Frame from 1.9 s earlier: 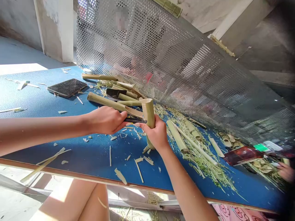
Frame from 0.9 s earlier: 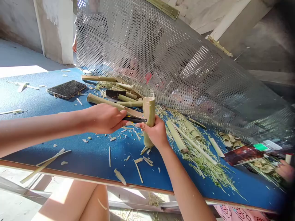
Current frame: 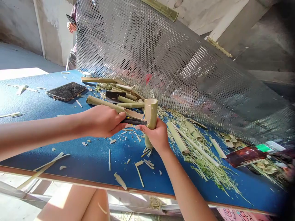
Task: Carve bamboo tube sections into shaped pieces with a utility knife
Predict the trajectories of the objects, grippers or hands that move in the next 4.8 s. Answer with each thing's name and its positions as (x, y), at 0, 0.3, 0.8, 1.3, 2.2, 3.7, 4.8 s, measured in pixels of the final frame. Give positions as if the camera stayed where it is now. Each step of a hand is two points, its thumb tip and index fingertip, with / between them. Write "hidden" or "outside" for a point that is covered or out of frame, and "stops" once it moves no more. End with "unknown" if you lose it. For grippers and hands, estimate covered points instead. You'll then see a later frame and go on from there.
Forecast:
notched green bamboo tube: (150, 122) (151, 124) (149, 125) (150, 122) (152, 122) (153, 122) (157, 123)
yellow and black utility knife: (128, 121) (129, 121) (127, 119) (130, 117) (130, 118) (117, 114) (121, 119)
left hand: (125, 124)/(116, 123) (127, 125)/(118, 121) (127, 122)/(118, 117) (129, 120)/(120, 121) (129, 123)/(121, 122) (114, 116)/(113, 112) (120, 122)/(118, 118)
right hand: (135, 125)/(145, 124) (136, 124)/(143, 124) (134, 123)/(140, 125) (137, 121)/(142, 117) (137, 122)/(145, 120) (147, 121)/(146, 117) (161, 109)/(153, 120)

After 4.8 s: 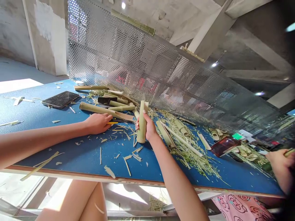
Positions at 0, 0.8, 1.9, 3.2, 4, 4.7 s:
notched green bamboo tube: (142, 122) (138, 121) (137, 124) (136, 124) (137, 121) (137, 124)
yellow and black utility knife: (112, 122) (122, 119) (123, 118) (122, 121) (120, 109) (123, 120)
left hand: (112, 124)/(110, 121) (120, 123)/(117, 120) (120, 120)/(117, 114) (118, 126)/(115, 122) (117, 113)/(112, 112) (121, 122)/(115, 118)
right hand: (145, 110)/(139, 120) (128, 121)/(133, 117) (128, 118)/(133, 122) (126, 120)/(132, 120) (141, 114)/(133, 118) (127, 121)/(132, 123)

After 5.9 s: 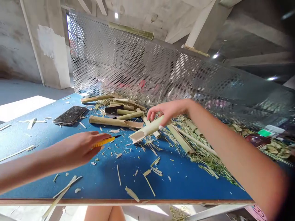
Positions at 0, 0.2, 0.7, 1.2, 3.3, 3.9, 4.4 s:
notched green bamboo tube: (149, 129) (137, 121) (131, 120) (133, 120) (133, 120) (136, 119) (137, 121)
yellow and black utility knife: (104, 142) (110, 137) (108, 131) hidden (114, 139) (111, 134) (115, 137)
left hand: (100, 144)/(112, 138) (99, 142)/(121, 134) (104, 136)/(122, 127) unknown
right hand: (161, 128)/(148, 122) (139, 112)/(140, 110) (126, 108)/(129, 107) (128, 108)/(130, 106) (129, 109)/(131, 107) (137, 108)/(135, 105) (137, 100)/(139, 102)

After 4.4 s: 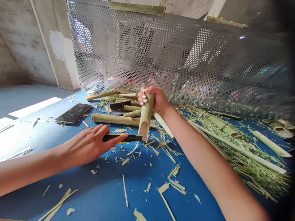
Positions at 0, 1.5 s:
notched green bamboo tube: (146, 117) (134, 144)
yellow and black utility knife: (119, 138) (107, 134)
left hand: (110, 141)/(126, 133) (103, 134)/(125, 137)
right hand: (145, 91)/(148, 93) (109, 122)/(112, 121)

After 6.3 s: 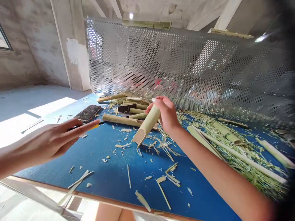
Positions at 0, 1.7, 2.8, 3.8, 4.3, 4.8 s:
notched green bamboo tube: (148, 124) (161, 167) (160, 166) (163, 165) (163, 160) (160, 160)
yellow and black utility knife: (90, 126) (144, 174) (138, 168) (149, 175) (134, 171) (130, 176)
left hand: (77, 132)/(96, 122) (135, 182)/(144, 180) (130, 180)/(143, 162) (146, 200)/(152, 169) (137, 171)/(142, 166) (135, 170)/(141, 168)
right hand: (154, 98)/(156, 99) (167, 181)/(168, 165) (164, 180)/(167, 163) (167, 177)/(164, 167) (168, 172)/(167, 165) (168, 173)/(167, 163)

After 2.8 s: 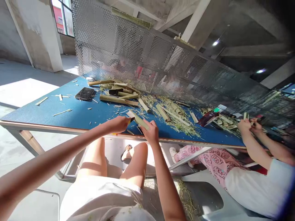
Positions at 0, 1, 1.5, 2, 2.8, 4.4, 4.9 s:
yellow and black utility knife: (129, 121) (134, 124) (126, 124) (124, 127) (133, 124) hidden (126, 121)
left hand: (125, 125)/(131, 120) (133, 133)/(135, 122) (128, 122)/(130, 122) (127, 122)/(130, 123) (130, 133)/(136, 124) unknown

